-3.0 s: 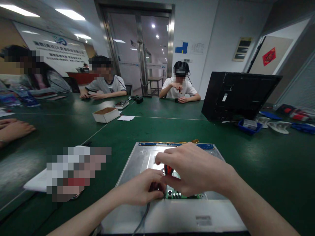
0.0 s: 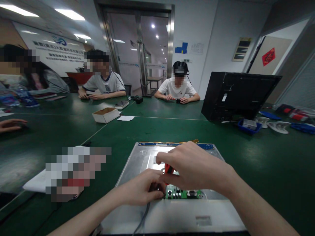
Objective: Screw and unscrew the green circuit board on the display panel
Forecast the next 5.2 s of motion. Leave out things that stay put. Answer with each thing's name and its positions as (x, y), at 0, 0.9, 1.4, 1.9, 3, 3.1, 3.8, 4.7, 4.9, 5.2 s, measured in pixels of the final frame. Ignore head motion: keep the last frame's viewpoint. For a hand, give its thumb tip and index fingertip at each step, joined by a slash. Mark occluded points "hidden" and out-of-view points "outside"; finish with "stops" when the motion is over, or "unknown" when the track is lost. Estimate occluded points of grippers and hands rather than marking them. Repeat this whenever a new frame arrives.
right hand: (163, 178)/(164, 172) (170, 179)/(163, 173) (164, 180)/(163, 172) (165, 176)/(162, 170) (165, 175)/(162, 170) (165, 174)/(162, 170) (171, 178)/(162, 170) (168, 176)/(161, 172) (163, 178)/(163, 172) (168, 181)/(160, 171)

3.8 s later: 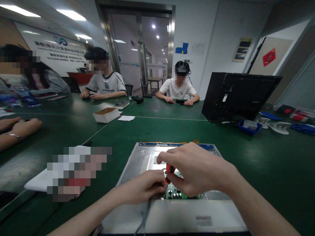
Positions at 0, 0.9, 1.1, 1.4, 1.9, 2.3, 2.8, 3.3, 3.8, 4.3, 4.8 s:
left hand: (163, 191)/(165, 194) (161, 197)/(163, 197) (161, 195)/(164, 195) (163, 196)/(164, 196) stops
right hand: (172, 178)/(163, 170) (169, 176)/(162, 172) (164, 178)/(164, 173) (169, 181)/(160, 171) (169, 179)/(160, 168) (165, 177)/(161, 168) (165, 177)/(162, 168) (166, 178)/(164, 172) (169, 178)/(163, 174) (171, 183)/(164, 176) (169, 181)/(164, 174)

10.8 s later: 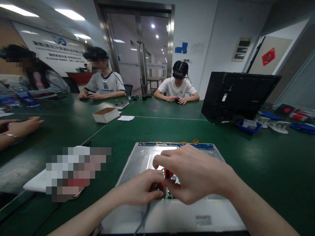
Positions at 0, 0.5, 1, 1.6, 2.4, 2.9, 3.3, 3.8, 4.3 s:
right hand: (169, 185)/(163, 177) (165, 182)/(163, 174) (163, 179)/(164, 172) (164, 177)/(163, 172) (159, 177)/(163, 170) (166, 183)/(161, 175) (165, 177)/(165, 175) (162, 177)/(164, 173) (162, 186)/(164, 176)

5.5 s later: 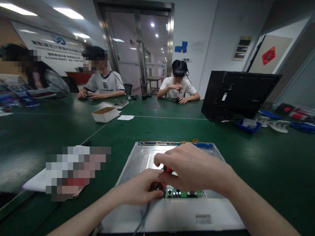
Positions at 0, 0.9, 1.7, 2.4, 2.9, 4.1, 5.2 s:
right hand: (163, 177)/(164, 173) (165, 177)/(161, 172) (162, 179)/(166, 174) (162, 177)/(166, 173) (162, 179)/(167, 176) (161, 180)/(166, 174) (162, 184)/(165, 177)

